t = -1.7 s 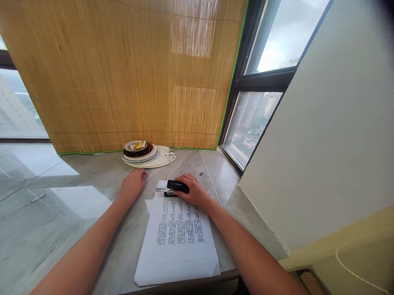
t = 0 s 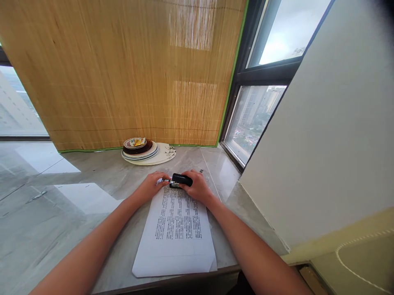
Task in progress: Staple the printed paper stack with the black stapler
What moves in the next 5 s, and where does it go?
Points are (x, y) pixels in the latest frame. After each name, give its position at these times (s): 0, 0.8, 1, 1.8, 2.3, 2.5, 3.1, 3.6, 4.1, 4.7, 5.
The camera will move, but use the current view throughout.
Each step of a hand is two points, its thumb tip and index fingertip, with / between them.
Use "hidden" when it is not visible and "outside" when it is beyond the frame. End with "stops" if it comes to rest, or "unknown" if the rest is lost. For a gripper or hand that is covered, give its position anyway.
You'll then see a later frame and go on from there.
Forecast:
black stapler: (180, 180) (183, 179) (184, 179) (182, 182) (181, 183) (181, 183) (179, 184) (190, 171) (223, 187) (214, 195) (208, 198)
left hand: (169, 182)/(171, 181) (167, 181)/(168, 178) (166, 180)/(166, 179) (170, 183)/(170, 182) (172, 185)/(173, 183) (172, 186)/(172, 185) (171, 185)/(169, 186) (171, 179)/(174, 178) (181, 205)/(186, 193) (187, 219)/(202, 207) (190, 224)/(204, 209)
right hand: (180, 185)/(180, 178) (183, 183)/(182, 176) (183, 183)/(183, 176) (182, 186)/(181, 178) (180, 188)/(179, 180) (180, 189)/(179, 180) (177, 189)/(177, 179) (189, 174)/(190, 167) (219, 189)/(220, 183) (212, 198)/(208, 187) (212, 201)/(203, 190)

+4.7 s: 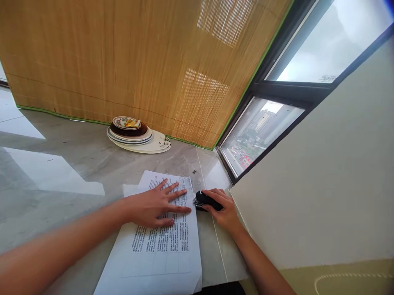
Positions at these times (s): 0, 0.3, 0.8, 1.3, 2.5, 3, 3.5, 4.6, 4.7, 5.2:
black stapler: (207, 202) (202, 204) (198, 201) (195, 203) (169, 220) (169, 220) (169, 220) (169, 220) (157, 215) (159, 213)
printed paper stack: (157, 238) (163, 239) (163, 239) (163, 239) (163, 239) (163, 239) (97, 244) (165, 246) stops
left hand: (173, 224)/(192, 212) (175, 230)/(194, 215) (174, 231)/(194, 215) (174, 232)/(193, 214) (152, 158)/(154, 167) (144, 150)/(147, 159) (96, 131)/(104, 140) (152, 179)/(157, 181) (146, 183)/(155, 181) (136, 217)/(153, 195)
right hand: (203, 204)/(202, 192) (204, 207)/(197, 195) (203, 206)/(192, 196) (202, 210)/(186, 198) (184, 194)/(183, 196) (168, 177)/(175, 167) (104, 192)/(92, 184) (164, 191)/(165, 192) (147, 224)/(160, 196) (173, 218)/(163, 204)

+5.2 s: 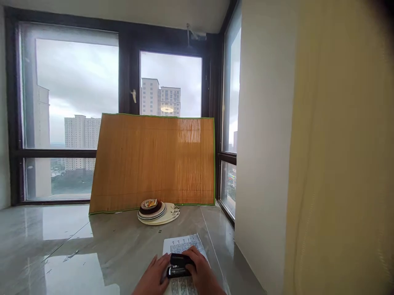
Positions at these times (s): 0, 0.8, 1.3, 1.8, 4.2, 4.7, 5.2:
left hand: (166, 282)/(175, 257) (169, 277)/(169, 268) (166, 271)/(150, 270) unknown
right hand: (190, 269)/(181, 257) (192, 261)/(204, 259) (195, 257)/(208, 261) (197, 251)/(209, 257) unknown

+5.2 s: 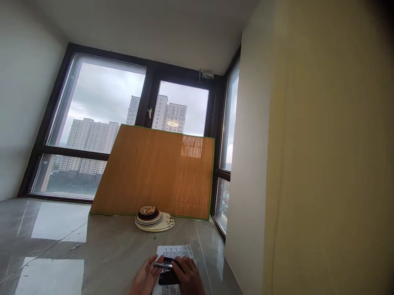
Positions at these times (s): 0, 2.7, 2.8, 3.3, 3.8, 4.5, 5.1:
black stapler: (171, 270) (182, 269) (182, 269) (182, 269) (182, 269) (181, 268) (179, 271)
left hand: (152, 252)/(159, 257) (163, 255)/(163, 264) (161, 254)/(161, 265) (153, 243)/(158, 235) (149, 256)/(154, 254) (165, 256)/(168, 257) (168, 267)/(169, 271)
right hand: (179, 268)/(172, 262) (198, 232)/(200, 233) (198, 233)/(199, 234) (203, 255)/(197, 248) (198, 249)/(197, 251) (182, 274)/(180, 258) (183, 280)/(180, 261)

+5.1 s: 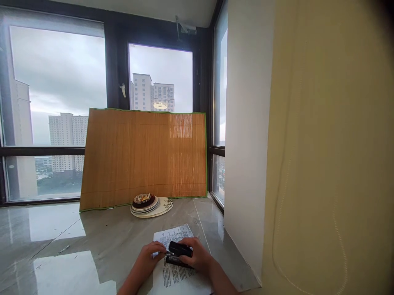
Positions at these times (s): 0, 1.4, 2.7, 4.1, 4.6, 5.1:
black stapler: (179, 253) (182, 249) (185, 259) (136, 279) (136, 279) (176, 257)
left hand: (166, 253)/(168, 256) (165, 251)/(165, 251) (163, 245)/(161, 250) (109, 250)/(112, 254) (156, 267)/(161, 254) (160, 272)/(162, 255)
right hand: (183, 261)/(179, 245) (185, 252)/(183, 239) (183, 265)/(181, 252) (149, 243)/(149, 232) (178, 234)/(174, 230) (178, 264)/(177, 249)

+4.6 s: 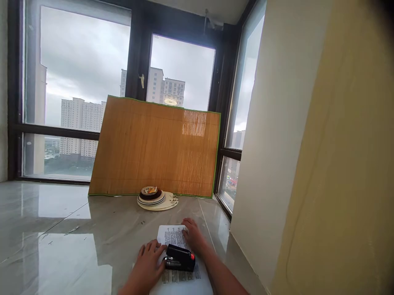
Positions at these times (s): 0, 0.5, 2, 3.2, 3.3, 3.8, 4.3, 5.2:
black stapler: (180, 258) (181, 253) (181, 252) (181, 251) (184, 244) (173, 251) (173, 254) (173, 254)
left hand: (162, 260)/(166, 247) (166, 265)/(168, 249) (164, 256)/(169, 254) (165, 255)/(167, 252) (165, 251)/(166, 244) (163, 255)/(168, 249) (166, 251)/(170, 250) (163, 249)/(166, 252)
right hand: (184, 230)/(180, 226) (184, 260)/(184, 245) (185, 261)/(183, 249) (185, 256)/(183, 248) (187, 248)/(184, 243) (180, 255)/(174, 253) (178, 257)/(173, 257) (180, 260)/(174, 261)

